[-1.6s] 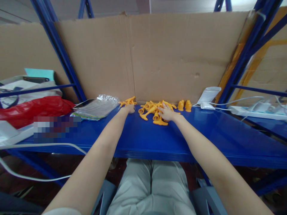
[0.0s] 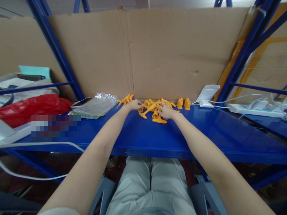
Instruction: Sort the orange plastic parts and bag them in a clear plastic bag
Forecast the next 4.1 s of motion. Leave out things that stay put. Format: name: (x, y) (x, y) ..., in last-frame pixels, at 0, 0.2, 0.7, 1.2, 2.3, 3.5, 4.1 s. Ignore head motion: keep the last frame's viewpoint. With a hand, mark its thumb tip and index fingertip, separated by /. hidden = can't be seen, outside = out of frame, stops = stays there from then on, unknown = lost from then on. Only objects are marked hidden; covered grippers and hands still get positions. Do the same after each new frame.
orange T-handle corkscrew: (144, 105) (144, 105) (145, 105) (141, 94) (142, 100) stops
orange corkscrew cap: (141, 109) (141, 109) (144, 109) (147, 102) (152, 100) (153, 102) (153, 103)
left hand: (142, 106)/(142, 107) (145, 109)/(145, 108) (148, 106)/(147, 108) (147, 97)/(145, 95) (142, 103)/(143, 98) (140, 104)/(142, 95) (139, 104)/(141, 96)
right hand: (157, 110)/(156, 105) (157, 110)/(156, 105) (156, 110)/(155, 105) (154, 105)/(154, 97) (153, 102)/(151, 97) (155, 105)/(154, 102) (154, 105)/(153, 101)

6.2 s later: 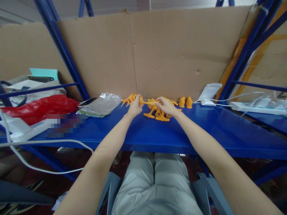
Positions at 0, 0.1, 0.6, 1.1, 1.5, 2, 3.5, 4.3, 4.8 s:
orange T-handle corkscrew: (142, 102) (142, 102) (143, 102) (139, 102) (139, 102) (140, 102) (141, 103) (151, 99) (158, 97)
orange corkscrew cap: (153, 103) (153, 104) (157, 103) (183, 92) (192, 104) (186, 104) (182, 103) stops
left hand: (142, 105)/(142, 96) (142, 105)/(142, 97) (143, 106)/(143, 97) (140, 105)/(139, 97) (140, 105)/(139, 97) (141, 105)/(140, 97) (142, 105)/(141, 97) (147, 101)/(148, 95) (157, 112)/(158, 111)
right hand: (154, 102)/(154, 101) (154, 104)/(154, 103) (160, 104)/(157, 102) (181, 96)/(183, 93) (190, 107)/(193, 101) (190, 106)/(187, 102) (184, 101)/(185, 97) (150, 106)/(157, 109) (154, 101)/(159, 106)

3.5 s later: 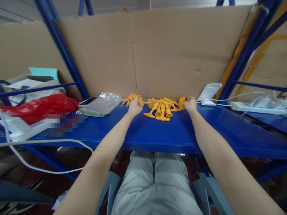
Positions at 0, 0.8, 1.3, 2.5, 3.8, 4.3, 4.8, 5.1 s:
orange T-handle corkscrew: (141, 102) (151, 98) (158, 97) (148, 99) (137, 94) (138, 97) (140, 100) (139, 99)
left hand: (142, 105)/(141, 97) (147, 101)/(148, 95) (157, 112)/(158, 111) (150, 99)/(148, 103) (136, 97)/(138, 97) unknown
right hand: (184, 101)/(185, 97) (150, 106)/(157, 109) (154, 101)/(159, 106) (157, 101)/(156, 95) (152, 115)/(150, 112) stops

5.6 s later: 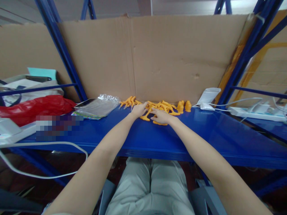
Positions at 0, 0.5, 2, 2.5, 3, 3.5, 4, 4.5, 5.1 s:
orange corkscrew cap: (149, 105) (155, 108) (152, 103) (155, 113) (155, 108) (160, 105) (159, 105) (158, 103) (159, 106)
left hand: (146, 109)/(147, 103) (154, 110)/(154, 105) (146, 107)/(144, 106) (149, 108)/(149, 106) (147, 108)/(147, 105) (150, 106)/(149, 103) (148, 105)/(148, 102) stops
right hand: (151, 117)/(147, 111) (156, 108)/(155, 103) (150, 108)/(151, 100) (153, 106)/(155, 110) (155, 110)/(154, 108) (160, 105)/(159, 104) (159, 99)/(161, 106) (159, 105)/(158, 102) (159, 108)/(158, 106)

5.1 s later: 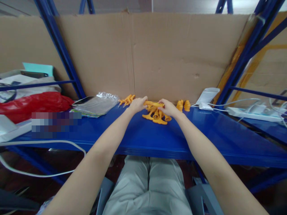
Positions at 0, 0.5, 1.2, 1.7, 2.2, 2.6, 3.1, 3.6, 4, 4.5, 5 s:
orange T-handle corkscrew: (146, 103) (140, 105) (141, 108) (142, 108) (142, 109) (143, 108) (143, 109) (143, 108) (143, 108) (144, 106) (149, 103)
orange corkscrew cap: (158, 105) (168, 100) (187, 108) (184, 108) stops
left hand: (145, 106)/(145, 102) (139, 108)/(138, 106) (143, 110)/(142, 108) (145, 111)/(144, 108) (145, 111)/(144, 109) (145, 111)/(145, 109) (146, 111)/(145, 109) (146, 111)/(145, 109) (146, 111)/(145, 108) (145, 108)/(148, 102) (148, 107)/(152, 98)
right hand: (158, 107)/(157, 105) (169, 104)/(168, 99) (183, 112)/(188, 110) (185, 110)/(185, 109) unknown

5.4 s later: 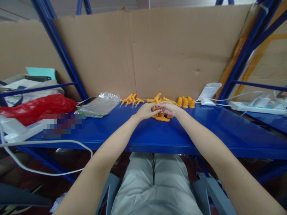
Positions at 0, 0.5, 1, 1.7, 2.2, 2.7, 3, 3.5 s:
orange T-handle corkscrew: (157, 98) (156, 97) (137, 98) (137, 99) (138, 99) stops
left hand: (159, 110)/(157, 110) (155, 108)/(155, 111) (139, 105)/(139, 106) (135, 106)/(136, 106) (138, 103)/(137, 104) (151, 109)/(149, 112) (149, 113)/(147, 114) (151, 107)/(152, 108)
right hand: (156, 106)/(158, 105) (157, 105)/(156, 104) (153, 115)/(153, 118) (152, 115)/(151, 118) (151, 115)/(150, 114) (152, 118)/(151, 118) (152, 118)/(151, 119) (156, 110)/(153, 106)

